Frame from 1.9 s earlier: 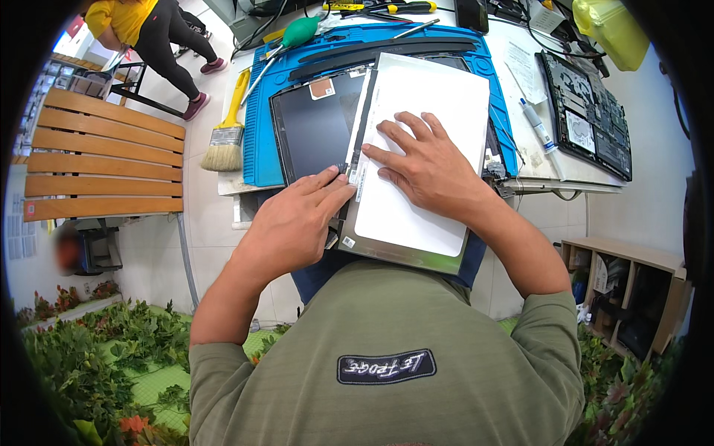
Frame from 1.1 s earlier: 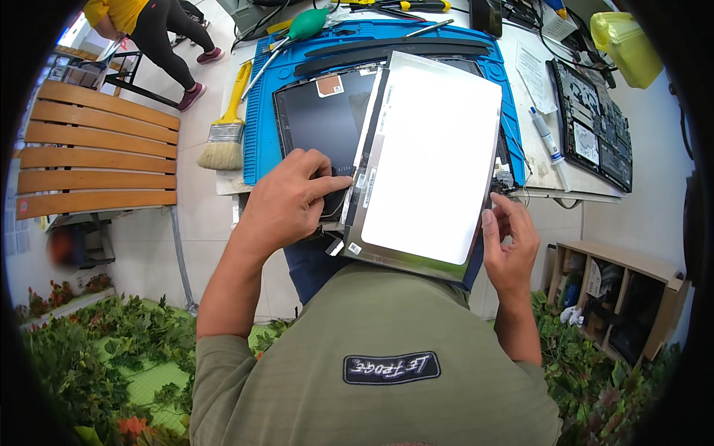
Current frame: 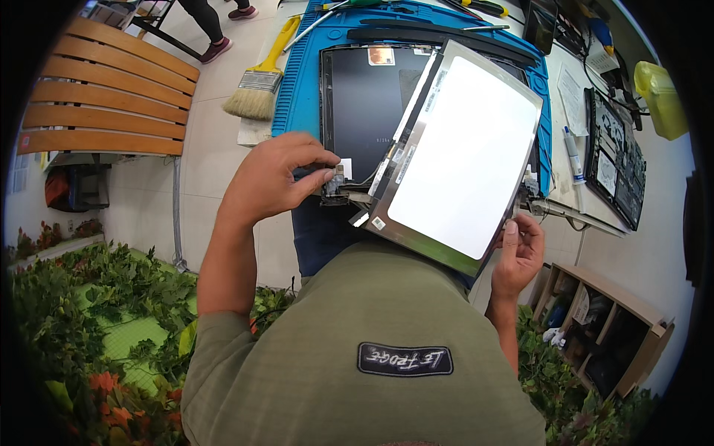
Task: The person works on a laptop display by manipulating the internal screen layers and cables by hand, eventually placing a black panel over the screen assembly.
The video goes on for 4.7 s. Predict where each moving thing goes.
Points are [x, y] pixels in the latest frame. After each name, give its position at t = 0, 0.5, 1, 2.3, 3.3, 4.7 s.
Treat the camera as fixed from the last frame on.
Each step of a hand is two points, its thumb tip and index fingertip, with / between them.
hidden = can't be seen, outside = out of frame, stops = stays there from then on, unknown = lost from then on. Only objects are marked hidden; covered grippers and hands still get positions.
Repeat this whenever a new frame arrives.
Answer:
left hand: [328, 175]/[332, 164] [337, 184]/[343, 176] [341, 185]/[341, 178] [343, 179]/[340, 169] [345, 184]/[343, 174] [348, 183]/[344, 178]
right hand: [512, 225]/[517, 216] [508, 222]/[505, 215] [499, 212]/[494, 202] stops

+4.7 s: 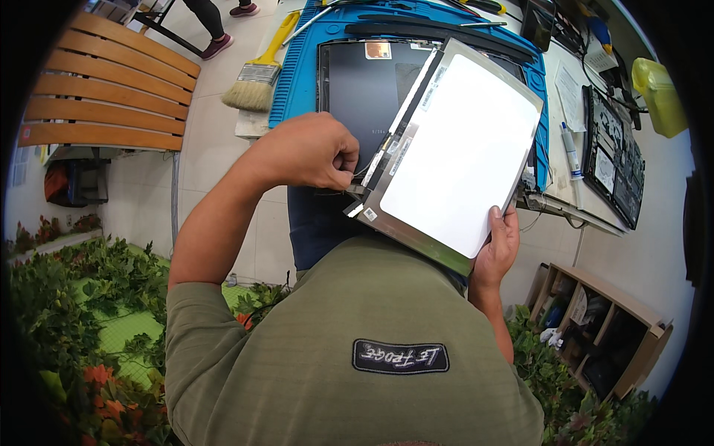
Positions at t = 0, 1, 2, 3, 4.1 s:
laptop LCD panel: [457, 152] [472, 161] [477, 113] [382, 52] [422, 92]
left hand: [343, 175]/[339, 169] [404, 291]/[435, 230] [397, 193]/[419, 157] [279, 93]/[275, 64] [328, 74]/[314, 39]
right hand: [497, 210]/[492, 198] [520, 212]/[521, 193] [525, 76]/[533, 47] [521, 75]/[516, 67] [527, 110]/[523, 108]

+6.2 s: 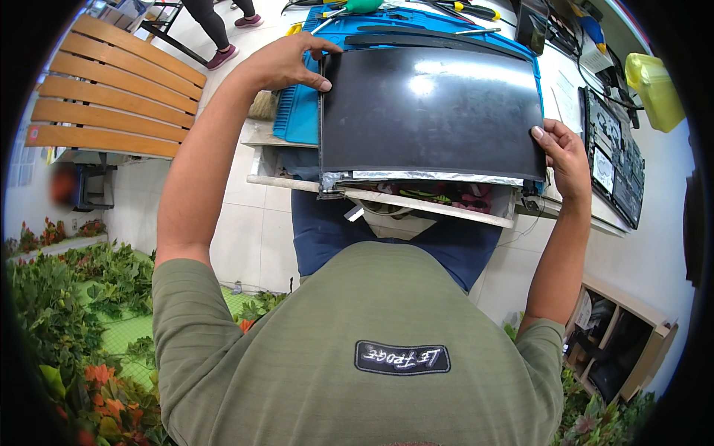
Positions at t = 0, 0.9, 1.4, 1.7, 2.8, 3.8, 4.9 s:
laptop LCD panel: [435, 111] [429, 116] [428, 114] [427, 111] stops
left hand: [328, 92]/[337, 48] [304, 62]/[308, 43] [314, 95]/[314, 76] [322, 117]/[321, 89] [349, 182]/[352, 169] [323, 183]/[324, 174] [322, 182]/[308, 171]
right hand: [535, 129]/[531, 126] [524, 134]/[523, 127] [522, 132]/[525, 120] [521, 133]/[528, 120] [519, 129]/[530, 118] [521, 125]/[530, 113] [361, 185]/[355, 179]

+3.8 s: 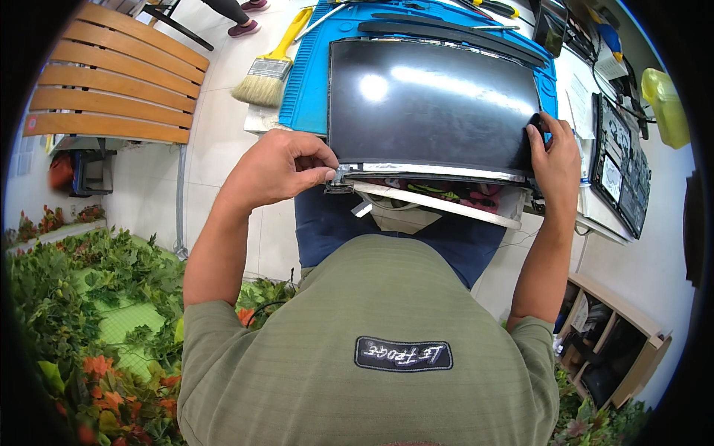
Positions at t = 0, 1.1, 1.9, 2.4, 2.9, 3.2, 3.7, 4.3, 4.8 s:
left hand: [331, 175]/[332, 166] [329, 174]/[315, 162] [335, 174]/[323, 145] [335, 175]/[322, 147] [338, 173]/[326, 144] [329, 172]/[317, 146] [342, 173]/[328, 146] [353, 170]/[341, 149] [353, 169]/[345, 152]
right hand: [535, 127]/[544, 116] [371, 178]/[364, 172] [366, 176]/[364, 173] [365, 175]/[362, 171] [365, 175]/[363, 170] [364, 174]/[363, 171] [362, 175]/[362, 171] [400, 211]/[399, 205] [375, 203]/[366, 199]

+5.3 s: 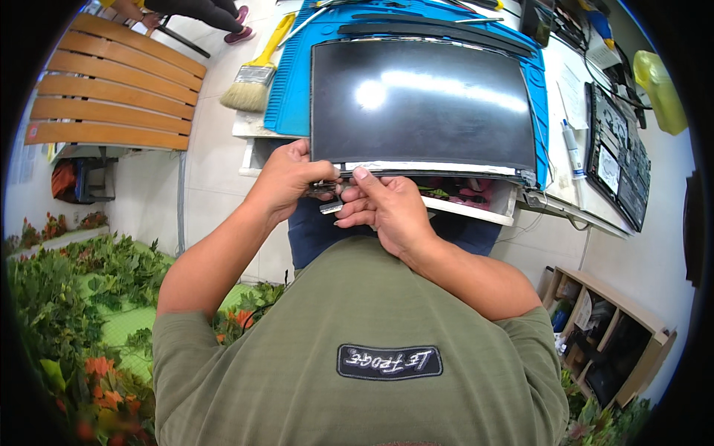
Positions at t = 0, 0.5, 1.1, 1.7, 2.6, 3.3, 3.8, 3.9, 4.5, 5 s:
left hand: [337, 170]/[334, 153] [337, 169]/[332, 150] [342, 171]/[336, 152] [344, 169]/[338, 151] [342, 172]/[338, 150] [288, 152]/[288, 140] [302, 151]/[297, 120] [306, 151]/[296, 116] [322, 149]/[309, 108] [319, 163]/[312, 118]
right hand: [360, 164]/[346, 189] [356, 171]/[343, 191] [367, 168]/[351, 185] [361, 169]/[348, 185] [357, 170]/[344, 185] [520, 202]/[512, 194] [525, 169]/[529, 161] [523, 170]/[528, 161] [532, 168]/[536, 161] [536, 173]/[537, 158]

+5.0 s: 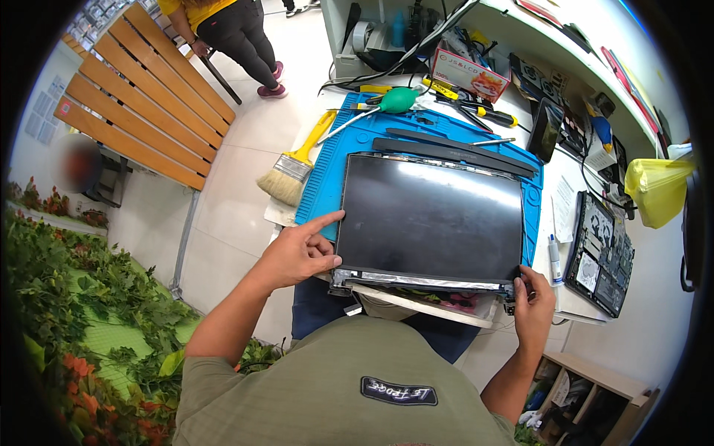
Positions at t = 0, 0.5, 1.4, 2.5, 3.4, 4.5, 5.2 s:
thin antenna wire: [527, 243] [527, 243] [527, 243] [527, 243] [526, 237] [521, 215] [513, 188]
left hand: [339, 263]/[338, 219] [335, 265]/[334, 253] [334, 262]/[333, 251] [324, 260]/[318, 247] [344, 253]/[328, 235] [497, 175]/[499, 168] [496, 173]/[498, 168]
right hand: [519, 283]/[522, 270] [522, 284]/[525, 270] [523, 288]/[525, 272] [514, 285]/[514, 274] [520, 280]/[526, 263] [523, 225]/[523, 208] [517, 191]/[517, 189]

